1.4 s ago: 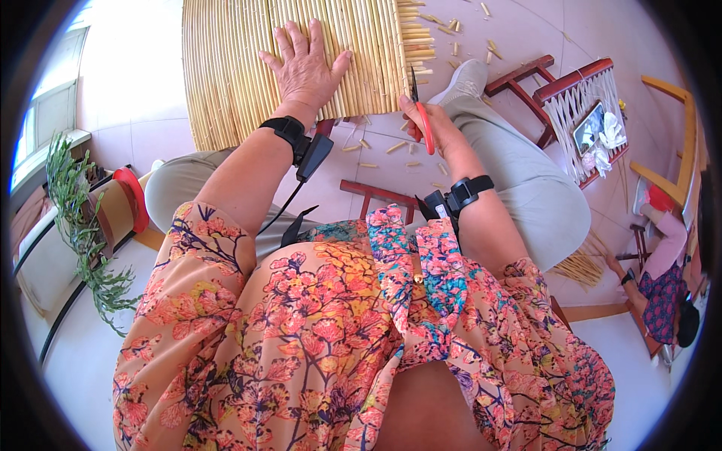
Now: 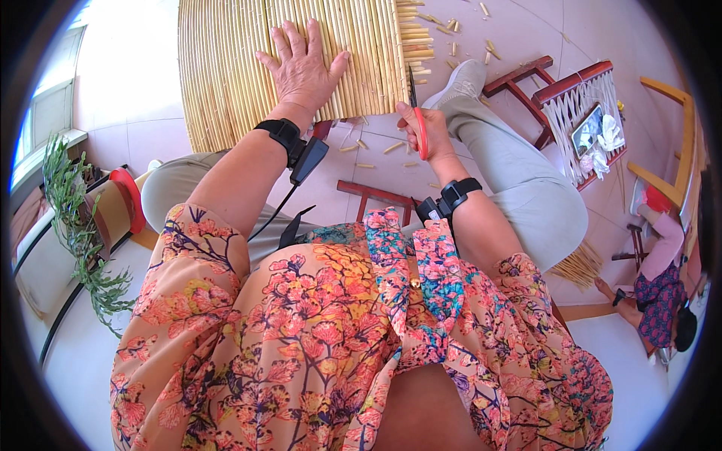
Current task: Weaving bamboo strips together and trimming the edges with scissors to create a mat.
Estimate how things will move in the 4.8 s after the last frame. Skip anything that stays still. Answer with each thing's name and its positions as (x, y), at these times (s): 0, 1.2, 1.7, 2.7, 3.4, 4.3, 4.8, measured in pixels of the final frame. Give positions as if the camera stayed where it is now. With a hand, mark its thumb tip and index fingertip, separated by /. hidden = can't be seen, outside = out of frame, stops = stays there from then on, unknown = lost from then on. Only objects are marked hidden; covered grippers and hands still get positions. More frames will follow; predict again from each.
right hand: (398, 101)/(401, 123) (399, 91)/(401, 117) (397, 99)/(404, 118) (400, 95)/(404, 117) (400, 93)/(403, 115) (399, 85)/(397, 103) (402, 90)/(402, 115)

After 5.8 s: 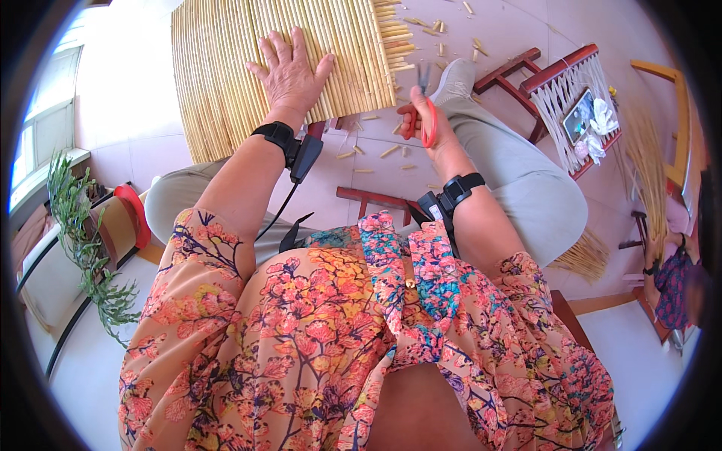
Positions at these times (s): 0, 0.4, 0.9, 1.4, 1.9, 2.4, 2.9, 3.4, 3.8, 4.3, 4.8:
red-handled scissors: (426, 104) (406, 104) (405, 102) (405, 104) (407, 97) (407, 97) (405, 101) (407, 99) (405, 99) (405, 116) (404, 120)
right hand: (415, 84)/(400, 110) (387, 91)/(390, 112) (386, 88)/(389, 109) (385, 95)/(392, 115) (386, 85)/(391, 101) (385, 84)/(387, 95) (385, 89)/(392, 112) (386, 87)/(392, 110) (385, 87)/(389, 109) (390, 103)/(386, 122) (385, 110)/(383, 124)

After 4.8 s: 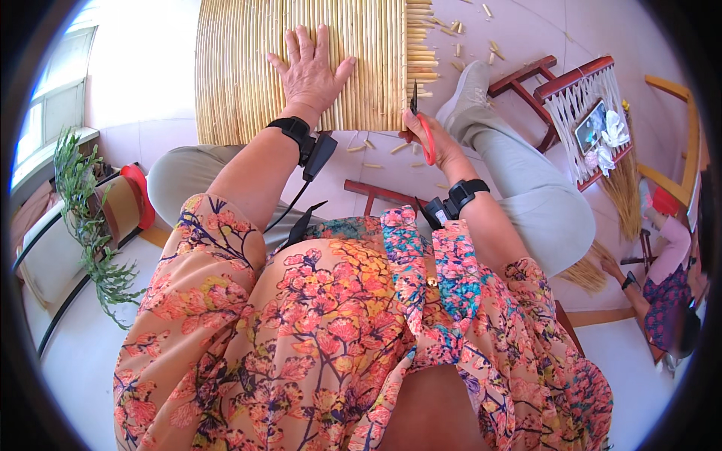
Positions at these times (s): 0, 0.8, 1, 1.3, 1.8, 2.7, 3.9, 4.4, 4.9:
red-handled scissors: (420, 120) (421, 115) (420, 113) (422, 109) (419, 112) (421, 109) (419, 109) (422, 103) (424, 106)
right hand: (402, 108)/(398, 123) (401, 105)/(407, 127) (405, 103)/(409, 127) (402, 96)/(406, 114) (403, 99)/(408, 126) (403, 98)/(408, 123) (399, 97)/(408, 113) (401, 91)/(407, 112) (405, 96)/(411, 119)

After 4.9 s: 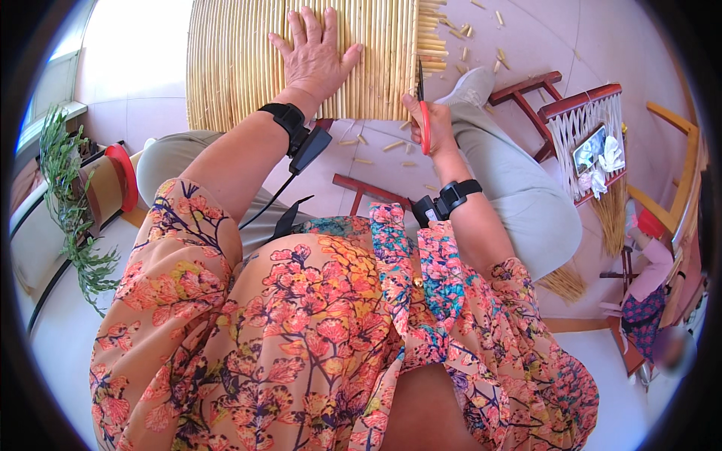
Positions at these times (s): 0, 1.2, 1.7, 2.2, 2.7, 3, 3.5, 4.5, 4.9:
right hand: (406, 92)/(408, 116) (406, 88)/(408, 112) (408, 82)/(405, 106) (411, 80)/(404, 103) (420, 82)/(404, 108) (413, 83)/(409, 103) (414, 83)/(409, 92) (412, 81)/(410, 104) (412, 87)/(414, 113)

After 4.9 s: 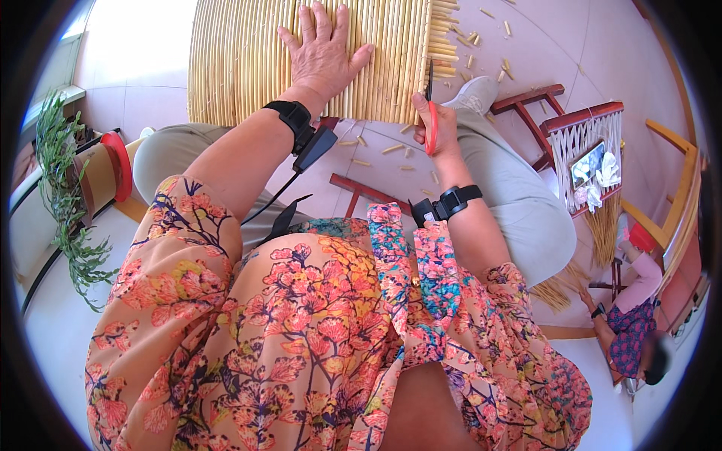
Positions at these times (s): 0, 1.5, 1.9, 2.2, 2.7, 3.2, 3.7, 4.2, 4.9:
red-handled scissors: (431, 105) (433, 100) (432, 101) (433, 105) (440, 121) (428, 120) (425, 115) (432, 113) (446, 108)
right hand: (417, 91)/(417, 116) (414, 85)/(410, 90) (413, 88)/(415, 108) (414, 93)/(417, 117) (438, 102)/(419, 123) (414, 109)/(416, 131) (410, 105)/(413, 129) (414, 105)/(419, 132) (431, 92)/(438, 129)

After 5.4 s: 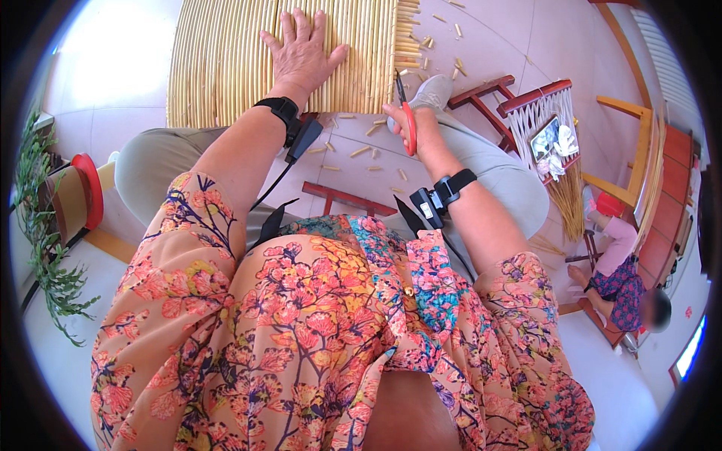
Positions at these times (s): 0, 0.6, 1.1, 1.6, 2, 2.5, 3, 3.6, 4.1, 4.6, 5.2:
bamboo strip mat: hidden (284, 51) (284, 53) (285, 55) (285, 57) (288, 49) (291, 42) outside hidden outside outside
red-handled scissors: (406, 108) (415, 105) (423, 104) (420, 103) (423, 104) (426, 108) (442, 122) (445, 98) (449, 106) (487, 86) (532, 12)
right hand: (385, 103)/(399, 129) (398, 82)/(403, 112) (398, 76)/(410, 115) (392, 77)/(403, 108) (395, 85)/(411, 116) (404, 105)/(413, 116) (437, 94)/(424, 130) (433, 82)/(421, 107) (443, 91)/(435, 112) (476, 65)/(471, 81) outside

